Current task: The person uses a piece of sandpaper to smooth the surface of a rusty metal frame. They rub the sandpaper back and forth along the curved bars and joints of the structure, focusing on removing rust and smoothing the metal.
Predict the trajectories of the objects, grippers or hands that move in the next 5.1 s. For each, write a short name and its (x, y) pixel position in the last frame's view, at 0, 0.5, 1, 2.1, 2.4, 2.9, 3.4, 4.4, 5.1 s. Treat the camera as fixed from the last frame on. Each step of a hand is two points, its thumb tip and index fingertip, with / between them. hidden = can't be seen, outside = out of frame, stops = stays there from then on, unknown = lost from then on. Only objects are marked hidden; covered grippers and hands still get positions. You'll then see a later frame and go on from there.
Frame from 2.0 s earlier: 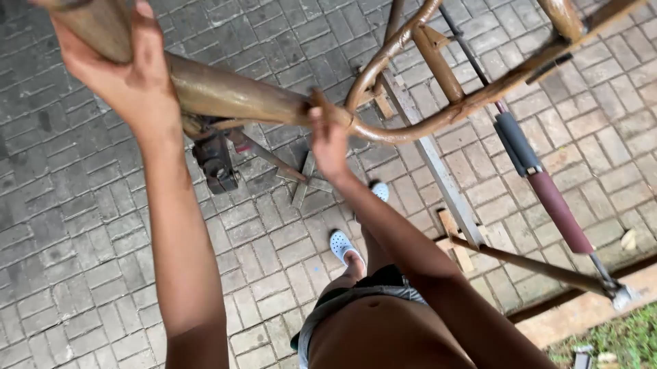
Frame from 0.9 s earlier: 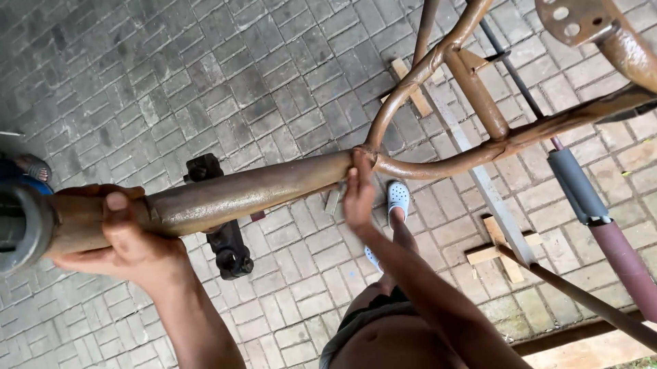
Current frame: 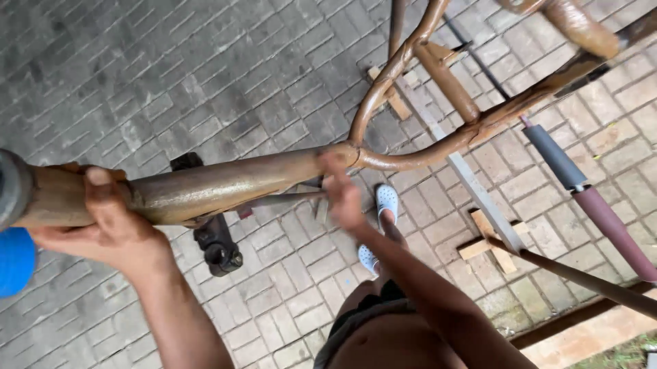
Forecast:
brown piece of sandpaper: (335, 164) (466, 231) (517, 200) outside (641, 29) (582, 51) outside outside outside
left hand: (98, 157)/(61, 168) (441, 239)/(425, 212) (466, 186)/(458, 177) outside (545, 48)/(522, 25) (560, 47)/(561, 54) outside/(586, 16) outside outside
right hand: (340, 178)/(334, 160) (468, 221)/(471, 224) (514, 194)/(510, 179) outside (599, 64)/(622, 16) (573, 47)/(601, 43) (560, 48)/outside (602, 7)/outside outside/(583, 6)

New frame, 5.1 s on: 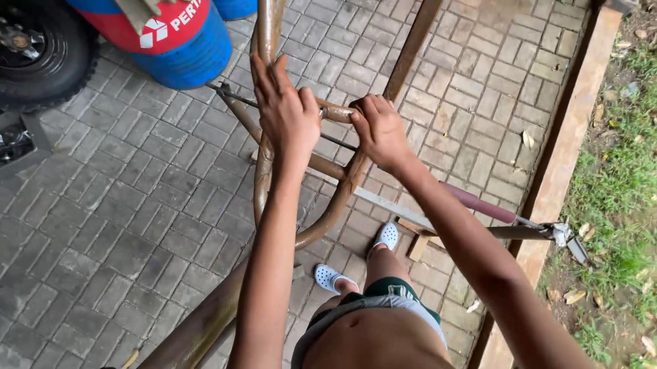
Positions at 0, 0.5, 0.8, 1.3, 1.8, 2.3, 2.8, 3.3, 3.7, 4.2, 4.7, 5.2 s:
brown piece of sandpaper: (363, 105) (350, 116) (349, 114) (367, 104) (401, 183) (357, 114) (346, 117) (400, 112) (366, 108) (353, 101) (352, 96) (382, 105)
left hand: (301, 94)/(287, 63) (305, 94)/(289, 64) (306, 95)/(291, 65) (302, 97)/(289, 62) (402, 196)/(388, 175) (366, 128)/(359, 108) (371, 126)/(362, 109) (405, 133)/(402, 109) (382, 125)/(370, 107) (378, 117)/(364, 106) (369, 109)/(354, 96) (399, 124)/(385, 106)
right hand: (352, 119)/(358, 124) (343, 126)/(343, 116) (336, 129)/(341, 111) (353, 129)/(358, 103) (401, 171)/(398, 179) (469, 45)/(438, 43) (438, 17)/(407, 23) (441, 22)/(407, 34) (431, 78)/(452, 45) (420, 117)/(428, 86) (422, 122)/(426, 94) (428, 124)/(430, 99)

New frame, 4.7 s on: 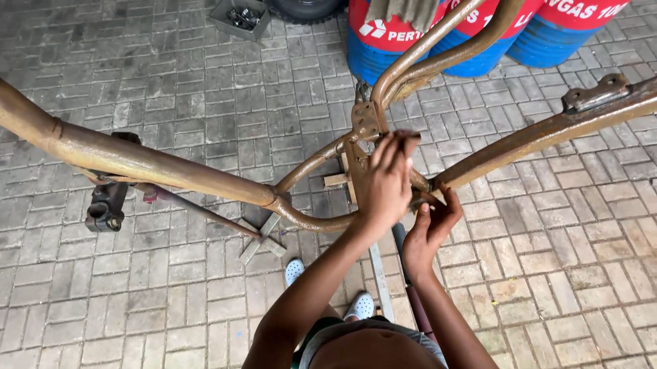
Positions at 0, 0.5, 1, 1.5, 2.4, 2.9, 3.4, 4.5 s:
brown piece of sandpaper: (402, 141) (412, 164) (419, 222) (424, 196) (373, 194) (378, 152) (424, 67) (367, 139)
left hand: (405, 160)/(405, 143) (411, 189)/(414, 167) (421, 223)/(415, 221) (397, 170)/(394, 165) (383, 111)/(380, 106) (384, 107)/(378, 90) (375, 102)/(378, 106) (347, 86)/(342, 92)
right hand: (427, 204)/(449, 188) (434, 213)/(454, 198) (425, 219)/(417, 208) (417, 196)/(423, 190) (392, 194)/(396, 199) (408, 162)/(397, 147) (444, 45)/(428, 63) (371, 97)/(363, 152)

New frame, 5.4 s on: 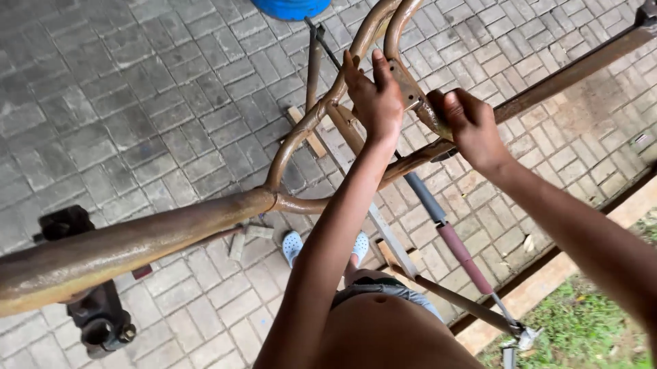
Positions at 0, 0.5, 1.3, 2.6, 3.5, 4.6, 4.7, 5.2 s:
brown piece of sandpaper: (435, 106) (436, 95) (457, 109) (470, 109) (431, 127) (442, 108) (446, 106) (438, 99)
left hand: (378, 53)/(344, 52) (373, 52)/(342, 49) (377, 58)/(348, 55) (382, 54)/(362, 48) (384, 79)/(389, 89) (438, 110)/(463, 106) (441, 111)/(451, 101) (433, 105)/(438, 101)
right hand: (446, 102)/(443, 126) (443, 60)/(427, 114) (443, 110)/(462, 126) (478, 137)/(470, 128) (437, 156)/(428, 131) (575, 64)/(568, 86) (578, 64)/(568, 77) (558, 44)/(574, 41)

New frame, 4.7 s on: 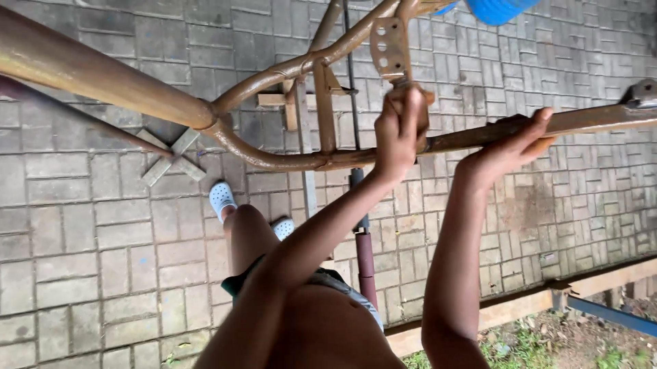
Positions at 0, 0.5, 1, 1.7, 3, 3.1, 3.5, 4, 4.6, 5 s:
brown piece of sandpaper: (419, 99) (415, 95) (389, 78) (407, 171) (416, 102) (434, 109) (421, 112) (421, 137) (424, 145) (428, 142)
left hand: (411, 99)/(426, 100) (407, 95)/(415, 99) (373, 83)/(380, 71) (393, 167)/(391, 169) (450, 65)/(466, 66) (447, 61)/(454, 68) (442, 32)/(444, 48) (439, 22)/(440, 47) (441, 17)/(435, 40) (433, 16)/(435, 40)
right hand: (551, 115)/(535, 131) (539, 103)/(551, 115) (534, 103)/(545, 116) (421, 174)/(422, 176) (399, 104)/(407, 93) (422, 118)/(436, 109) (405, 112)/(414, 111) (402, 126)/(418, 134) (403, 132)/(423, 145) (384, 132)/(414, 135)

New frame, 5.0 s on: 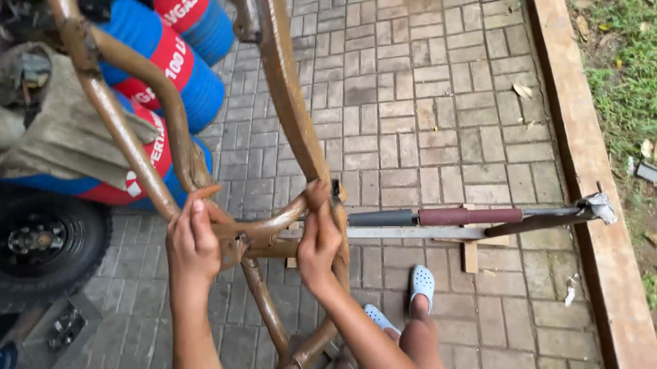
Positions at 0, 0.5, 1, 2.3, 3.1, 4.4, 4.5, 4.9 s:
brown piece of sandpaper: (317, 194) (285, 219) (289, 221) (436, 287) (417, 200) (302, 185) (307, 217) (346, 162)
left hand: (196, 206)/(221, 190) (197, 202)/(222, 187) (198, 201)/(222, 188) (323, 187)/(292, 194) (309, 204)/(295, 202) (245, 218)/(237, 184) (271, 213)/(254, 192) (311, 207)/(305, 200)
right hand: (306, 239)/(308, 213) (305, 226)/(304, 202) (281, 250)/(271, 234) (441, 285)/(434, 289) (417, 208)/(403, 198) (305, 218)/(294, 190) (311, 237)/(299, 211) (356, 177)/(339, 167)

